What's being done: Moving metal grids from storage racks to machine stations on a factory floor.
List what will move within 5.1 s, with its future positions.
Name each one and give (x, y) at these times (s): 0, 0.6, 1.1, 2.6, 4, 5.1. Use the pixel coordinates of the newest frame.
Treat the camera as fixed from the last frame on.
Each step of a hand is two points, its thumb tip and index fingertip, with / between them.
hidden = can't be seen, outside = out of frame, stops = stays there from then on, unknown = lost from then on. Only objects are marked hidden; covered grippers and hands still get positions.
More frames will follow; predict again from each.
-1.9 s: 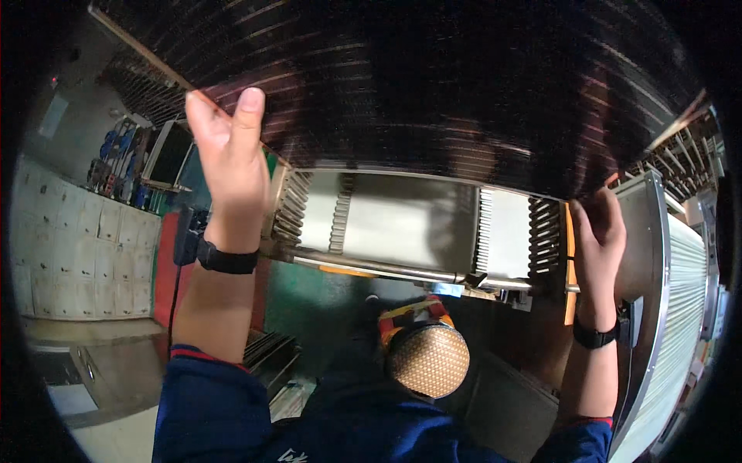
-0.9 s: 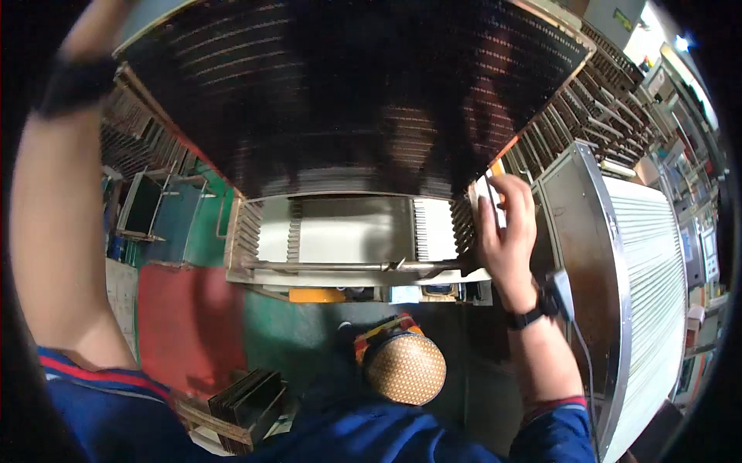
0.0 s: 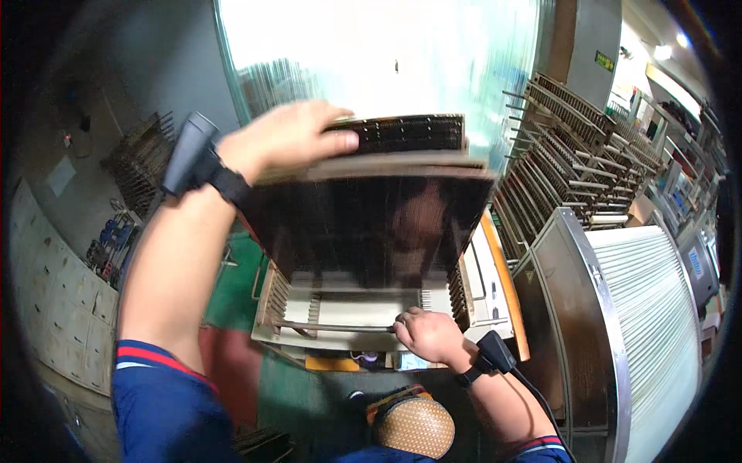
slotted metal panel rack: (369, 303) (363, 277) (365, 283) (367, 255) (355, 259) (360, 261)
black perforated panel: (365, 226) (360, 253) stops
left hand: (352, 139)/(347, 108) (386, 337)/(385, 316) (396, 334)/(389, 328) (350, 321)/(325, 308) (353, 321)/(341, 309) (357, 323)/(345, 310)
right hand: (398, 326)/(408, 326) (401, 333)/(405, 320) (427, 323)/(428, 310) (423, 317)/(425, 308) (429, 301)/(429, 297) (434, 312)/(435, 308)

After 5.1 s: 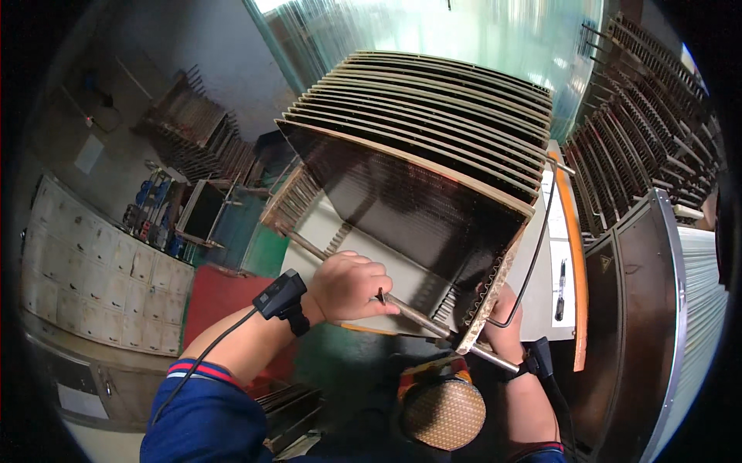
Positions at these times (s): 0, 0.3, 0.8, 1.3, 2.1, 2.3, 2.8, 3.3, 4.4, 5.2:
slotted metal panel rack: (406, 220) (397, 215) (408, 205) (422, 197) (504, 298) stops
black perforated panel: (400, 214) (400, 214) (400, 214) (400, 214) (419, 200) (379, 109) (396, 154) (449, 233) stops
left hand: (391, 311)/(376, 292) (417, 316)/(413, 286) (458, 333)/(478, 289) (464, 327)/(483, 278) (308, 224)/(270, 170) (235, 158)/(227, 99) (247, 178)/(243, 129) (335, 392)/(345, 367) (433, 422)/(445, 415) outside/(472, 462)
right hand: (491, 297)/(493, 291) (512, 335)/(514, 316) (481, 347)/(479, 335) (486, 339)/(490, 328) (578, 244)/(600, 195) (628, 171)/(652, 127) (610, 205)/(631, 162) (489, 372)/(496, 357) unknown

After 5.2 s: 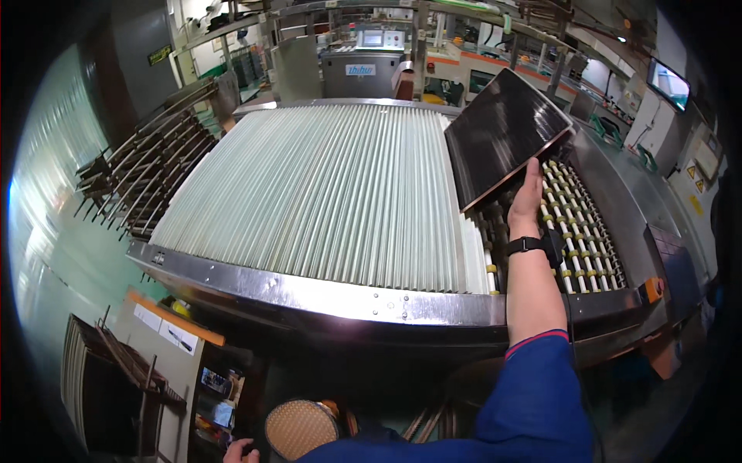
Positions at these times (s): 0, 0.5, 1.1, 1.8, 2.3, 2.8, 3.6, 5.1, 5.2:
black perforated panel: (502, 137) (501, 133) (188, 239) (75, 412) hidden (67, 401) (73, 384) (95, 402) (96, 402)
left hand: (255, 452)/(250, 442) outside/(258, 457) (73, 389)/(68, 365) unknown
right hand: (533, 160)/(531, 159) (555, 127)/(550, 132) (357, 65)/(335, 44) (51, 272)/(46, 244) (61, 315)/(59, 306) (83, 353)/(89, 350) (101, 342)/(102, 334) (196, 264)/(205, 244) (195, 264)/(205, 245)

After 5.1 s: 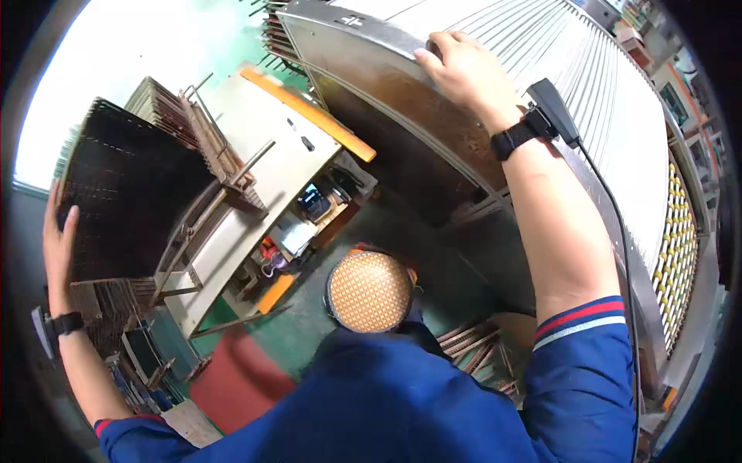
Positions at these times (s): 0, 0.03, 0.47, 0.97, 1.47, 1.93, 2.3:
black perforated panel: (133, 197) (135, 197) (167, 205) stops
left hand: (70, 207)/(57, 182) (73, 207)/(61, 181) (125, 222)/(103, 189) (130, 217)/(109, 185) (183, 245)/(169, 210) (193, 243)/(174, 206) (183, 240)/(169, 206)
right hand: (423, 53)/(440, 41) (422, 52)/(439, 41) (426, 56)/(442, 40) (430, 76)/(435, 39) (415, 67)/(416, 24) (437, 68)/(433, 25) (443, 67)/(437, 25)

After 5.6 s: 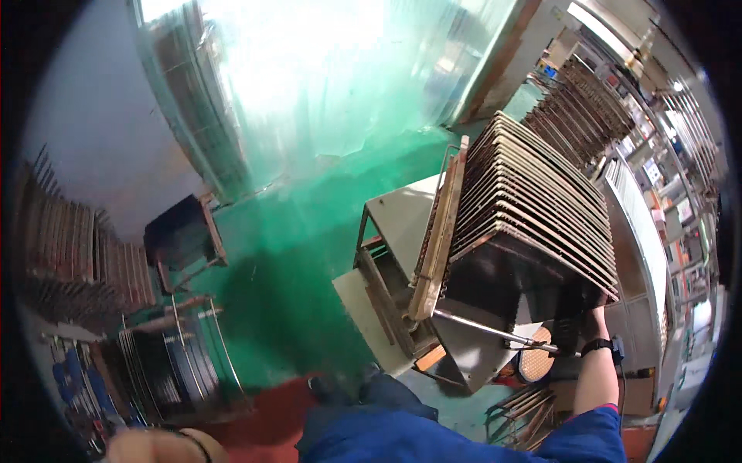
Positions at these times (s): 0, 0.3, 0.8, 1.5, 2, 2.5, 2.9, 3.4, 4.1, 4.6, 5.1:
slotted metal panel rack: (510, 243) (512, 245) (517, 226) (394, 92) (354, 75) (346, 45) (328, 24) (296, 13) (240, 15) (194, 28) (163, 38)
black perforated panel: (510, 284) (515, 309) (502, 287) (349, 121) (340, 101) (355, 59) (337, 29) (291, 18) (254, 13) (211, 20) (178, 30)
right hand: (601, 279)/(580, 276) (603, 291)/(582, 282) (581, 300)/(575, 299) (478, 125)/(477, 130) (442, 114)/(441, 113) (419, 57)/(413, 60) (383, 29)/(384, 33) (337, 10)/(338, 12) (269, 7)/(269, 8) (209, 13)/(210, 15) (177, 24)/(178, 25)

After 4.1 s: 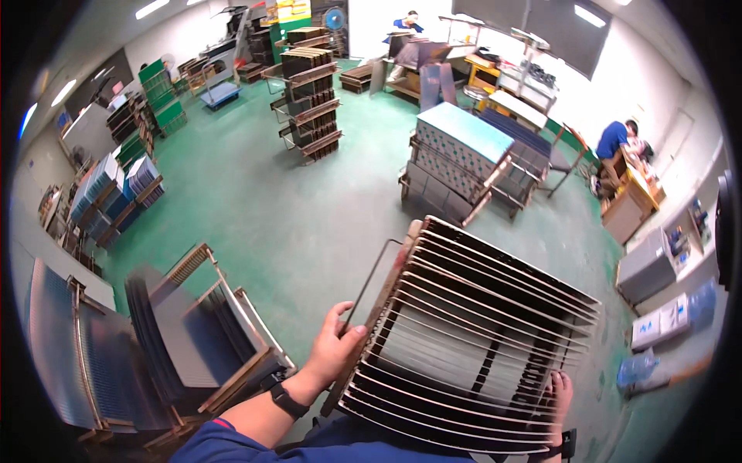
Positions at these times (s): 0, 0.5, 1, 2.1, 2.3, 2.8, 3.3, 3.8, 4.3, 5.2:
slotted metal panel rack: (464, 341) (392, 179) (368, 105) (397, 66) (396, 64) (404, 78) (380, 90) (380, 99) (380, 99) hidden
black perforated panel: (441, 438) (412, 233) (385, 125) (396, 68) (392, 65) (387, 80) (369, 90) (377, 100) hidden hidden
left hand: (358, 330)/(347, 306) (310, 179)/(301, 173) (318, 87)/(310, 90) (364, 53)/(365, 59) (355, 56)/(357, 61) (342, 59)/(343, 64) (360, 59)/(360, 63) (361, 57)/(360, 61) outside/(346, 0) (319, 9)/(314, 8)
right hand: (552, 376)/(552, 373) (469, 157)/(469, 163) (423, 89)/(424, 93) (431, 58)/(428, 59) (421, 49)/(420, 49) (404, 74)/(405, 73) (392, 88)/(393, 87) (403, 103)/(403, 104) (374, 79)/(373, 81) (286, 66)/(283, 68)

